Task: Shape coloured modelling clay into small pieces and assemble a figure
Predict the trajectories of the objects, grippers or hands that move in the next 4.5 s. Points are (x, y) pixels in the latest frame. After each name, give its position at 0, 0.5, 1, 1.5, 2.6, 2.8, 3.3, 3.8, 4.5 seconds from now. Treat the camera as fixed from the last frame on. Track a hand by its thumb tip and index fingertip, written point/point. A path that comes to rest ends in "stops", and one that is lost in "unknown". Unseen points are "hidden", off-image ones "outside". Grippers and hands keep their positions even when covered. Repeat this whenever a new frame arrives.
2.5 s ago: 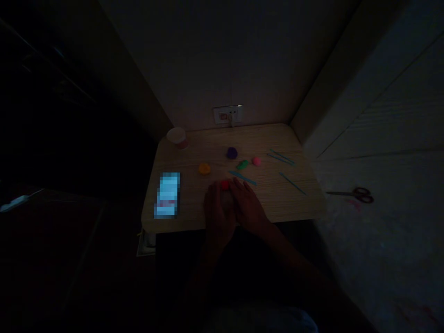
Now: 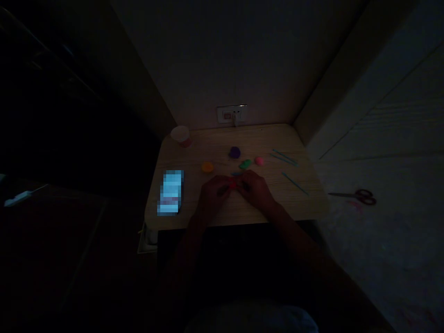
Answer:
left hand: (232, 188)/(235, 184) (231, 187)/(232, 183) (230, 188)/(230, 185) (230, 189)/(229, 187) (233, 186)/(230, 186) (234, 187)/(230, 187) (233, 186)/(230, 187) (232, 187)/(224, 181) (230, 184)/(228, 182)

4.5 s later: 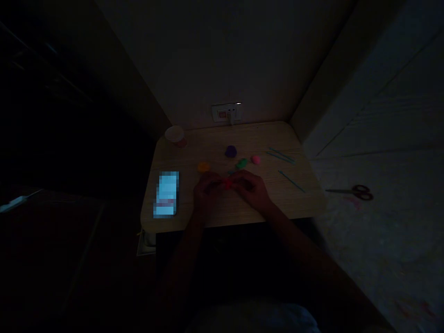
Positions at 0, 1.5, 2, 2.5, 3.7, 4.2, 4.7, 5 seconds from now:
light blue plastic sculpting knife: (232, 172) hidden hidden (236, 175) (228, 184) stops
right hand: (231, 185)/(229, 182) (230, 186)/(234, 179) (232, 185)/(234, 179) (243, 177)/(240, 176) (233, 179)/(235, 181) stops

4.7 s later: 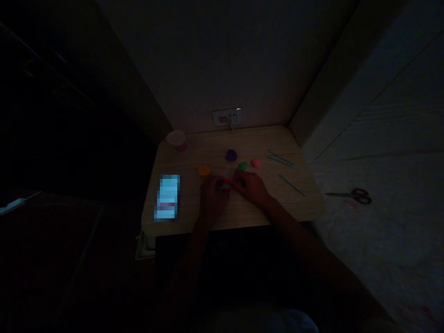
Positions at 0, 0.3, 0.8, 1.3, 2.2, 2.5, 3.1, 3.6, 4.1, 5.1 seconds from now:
light blue plastic sculpting knife: (227, 187) (228, 185) (228, 186) (234, 176) (233, 183) (232, 186) (233, 184) (238, 178) (235, 183) (232, 185)
right hand: (230, 180)/(234, 183) (232, 181)/(236, 183) (232, 182)/(237, 184) (239, 177)/(241, 182) (235, 178)/(240, 187) (235, 180)/(238, 186) (235, 179)/(240, 186) (241, 170)/(253, 182) (238, 176)/(247, 187) (236, 179)/(240, 187)

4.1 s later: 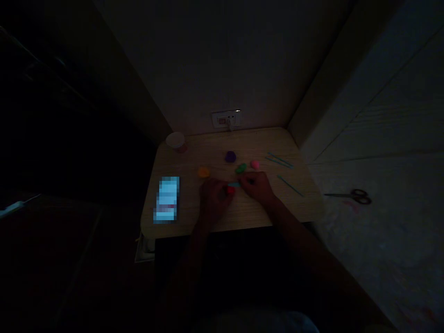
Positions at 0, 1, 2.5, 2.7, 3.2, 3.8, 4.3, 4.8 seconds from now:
light blue plastic sculpting knife: (234, 184) (232, 187) (231, 189) (230, 190) (230, 190) (227, 192) stops
right hand: (237, 177)/(247, 188) (236, 181)/(239, 188) (234, 180)/(238, 189) (233, 181)/(237, 189) (234, 180)/(238, 187) (230, 184)/(237, 189) stops

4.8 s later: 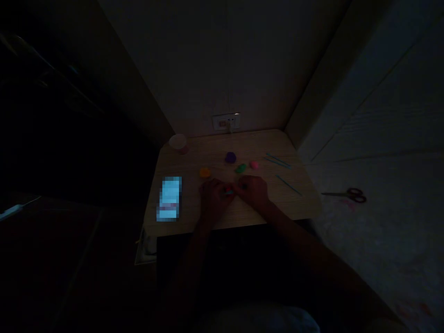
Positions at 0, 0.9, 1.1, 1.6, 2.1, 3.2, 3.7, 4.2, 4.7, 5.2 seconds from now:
light blue plastic sculpting knife: (229, 192) (229, 188) (228, 187) (229, 187) (236, 185) (233, 188) (232, 189) (232, 192) (235, 186) (232, 190)
right hand: (232, 184)/(238, 190) (231, 179)/(236, 186) (232, 178)/(237, 186) (233, 178)/(238, 185) (238, 175)/(243, 186) (236, 178)/(242, 189) (234, 179)/(239, 188) (233, 180)/(239, 188) (237, 176)/(242, 188) (235, 180)/(239, 188)

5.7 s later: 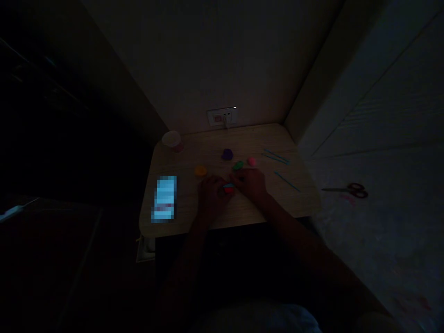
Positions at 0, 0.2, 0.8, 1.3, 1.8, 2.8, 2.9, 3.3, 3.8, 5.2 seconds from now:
right hand: (230, 175)/(235, 183) (231, 174)/(235, 182) (230, 177)/(235, 185) (230, 180)/(234, 187) (231, 176)/(236, 186) (233, 174)/(237, 185) (236, 171)/(240, 184) (234, 173)/(238, 185) (231, 181)/(235, 188) (236, 191)/(238, 191)

